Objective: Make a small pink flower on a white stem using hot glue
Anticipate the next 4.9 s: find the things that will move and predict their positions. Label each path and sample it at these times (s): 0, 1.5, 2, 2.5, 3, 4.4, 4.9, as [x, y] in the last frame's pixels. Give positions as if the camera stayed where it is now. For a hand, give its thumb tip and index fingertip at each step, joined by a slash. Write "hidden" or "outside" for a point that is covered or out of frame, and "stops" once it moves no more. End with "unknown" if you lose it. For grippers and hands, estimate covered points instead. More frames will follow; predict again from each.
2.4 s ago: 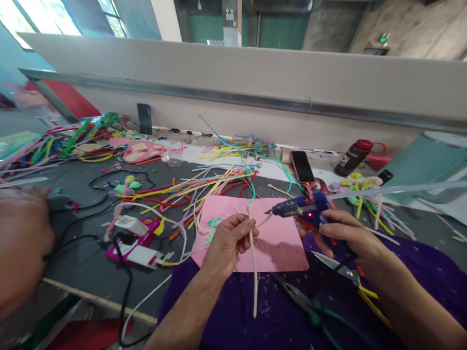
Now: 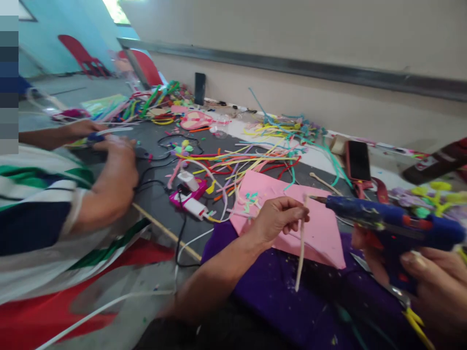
white pipe-cleaner stem with small pink flower: [302, 242] [300, 236] [299, 236] [299, 236] [299, 234] [293, 224] [276, 202]
blue hot glue gun: [390, 224] [369, 217] [366, 217] [368, 219] [360, 219] [356, 198] [331, 204]
left hand: [307, 211]/[305, 216] [304, 205]/[301, 210] [303, 205]/[300, 211] [303, 205]/[299, 209] [304, 206]/[300, 209] [295, 195]/[292, 201] [271, 179]/[269, 185]
right hand: [393, 256]/[369, 254] [379, 246]/[374, 273] [373, 244]/[372, 274] [372, 246]/[372, 276] [368, 246]/[371, 275] [370, 209]/[345, 218] [340, 208]/[332, 217]

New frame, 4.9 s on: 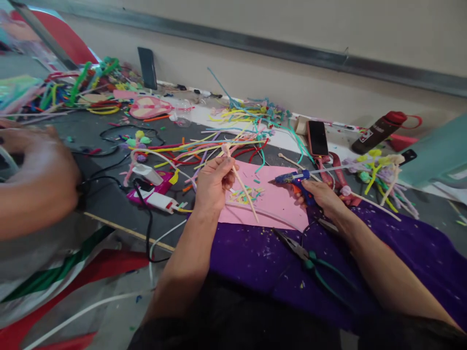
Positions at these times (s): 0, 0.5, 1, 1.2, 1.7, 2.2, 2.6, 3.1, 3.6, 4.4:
white pipe-cleaner stem with small pink flower: [242, 183] [249, 188] [247, 191] [250, 194] [248, 192] [242, 185] [248, 188] [249, 191] [251, 194] [255, 204]
pale pink pipe cleaner: [260, 213] [260, 213] [260, 213] [260, 213] [260, 213] [301, 152] [318, 142] hidden hidden hidden
left hand: [234, 161]/[234, 167] [243, 165]/[242, 170] [242, 167]/[241, 171] [243, 167]/[243, 174] [242, 166]/[242, 174] [234, 162]/[232, 165] [242, 165]/[241, 167] [243, 167]/[242, 173] [246, 169]/[245, 175] [254, 176]/[253, 181]
right hand: [301, 181]/[296, 190] [288, 203]/[288, 197] [278, 215]/[280, 210] [278, 213]/[280, 212] [279, 210]/[282, 209] [311, 178]/[309, 186] [325, 161]/[321, 163] [293, 146]/[289, 140] [273, 192]/[269, 194] [265, 192]/[264, 192]

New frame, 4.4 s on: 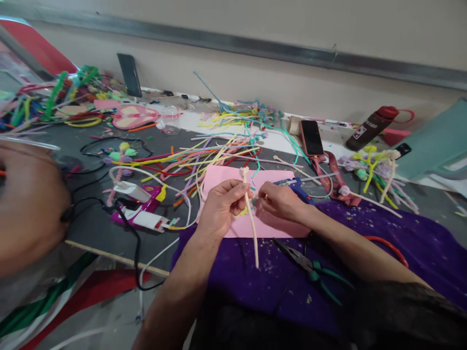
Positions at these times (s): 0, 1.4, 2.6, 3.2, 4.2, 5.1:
white pipe-cleaner stem with small pink flower: [252, 218] [259, 238] [259, 239] [237, 239] stops
tiny pink petal piece: [256, 201] [268, 189] [263, 192] hidden hidden hidden
left hand: [249, 187]/[249, 192] [267, 202]/[263, 209] [265, 196]/[261, 205] [266, 207]/[263, 213] stops
right hand: [262, 199]/[262, 199] [271, 203]/[269, 205] [268, 198]/[267, 200] [283, 193]/[282, 195] [278, 201]/[275, 201] [276, 204]/[267, 187]

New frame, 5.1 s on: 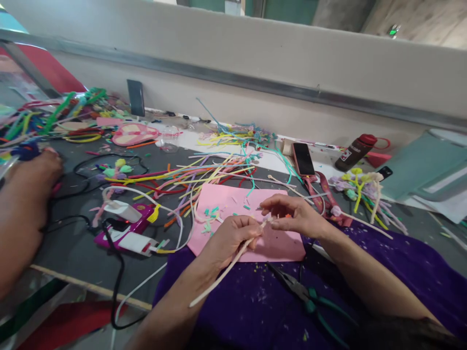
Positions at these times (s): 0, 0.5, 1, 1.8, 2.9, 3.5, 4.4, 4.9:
white pipe-cleaner stem with small pink flower: [231, 264] [235, 268] [235, 266] [230, 262] [247, 250] [257, 250] [249, 249] [245, 247]
blue hot glue gun: [269, 207] [269, 207] [269, 207] [269, 207] [269, 207] [269, 207] [280, 207] [297, 185]
left hand: [262, 230]/[259, 238] [263, 232]/[261, 239] [261, 231]/[259, 240] [261, 232]/[260, 240] [260, 220]/[262, 223] [258, 217]/[256, 221] [250, 213]/[251, 215] [245, 210]/[247, 213]
right hand: [271, 227]/[262, 208] [265, 225]/[261, 222] [263, 224]/[261, 225] [276, 210]/[268, 210] [253, 237]/[256, 242] [258, 236]/[257, 238] [289, 218]/[296, 216] [303, 201]/[298, 196]

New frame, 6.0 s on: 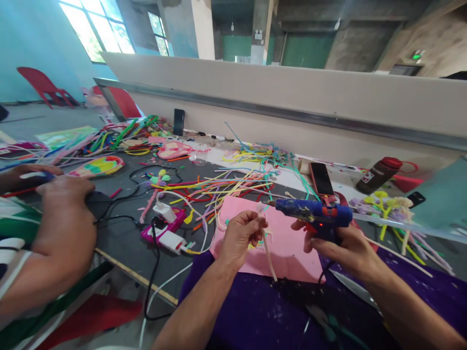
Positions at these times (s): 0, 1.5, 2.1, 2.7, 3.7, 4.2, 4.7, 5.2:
white pipe-cleaner stem with small pink flower: [266, 246] [264, 243] [265, 248] [264, 243] [264, 236] stops
blue hot glue gun: [318, 214] [310, 208] [308, 212] [313, 212] [321, 222] [320, 221] [317, 217] [318, 216]
right hand: [312, 240]/[306, 238] [307, 232]/[300, 227] [305, 236]/[303, 236] [310, 237]/[305, 236] [316, 248]/[314, 247] [315, 244]/[310, 242] [311, 240]/[308, 238] [312, 239]/[308, 236]

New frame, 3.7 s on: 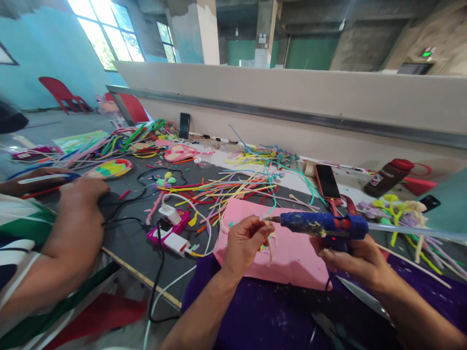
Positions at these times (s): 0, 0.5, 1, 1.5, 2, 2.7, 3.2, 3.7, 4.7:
white pipe-cleaner stem with small pink flower: [269, 240] [268, 240] [269, 241] [268, 242] [269, 242] [266, 261] [266, 256] [265, 253] [265, 252]
blue hot glue gun: [327, 227] [326, 225] [323, 221] [324, 220] [319, 221] [324, 220] [324, 220] [318, 223] [316, 222]
right hand: [322, 254]/[320, 252] [320, 250]/[316, 246] [317, 245]/[313, 243] [318, 244]/[314, 241] [314, 245]/[311, 241] [316, 245]/[312, 242] [316, 243]/[313, 244] [312, 246]/[309, 245] [312, 245]/[312, 249]

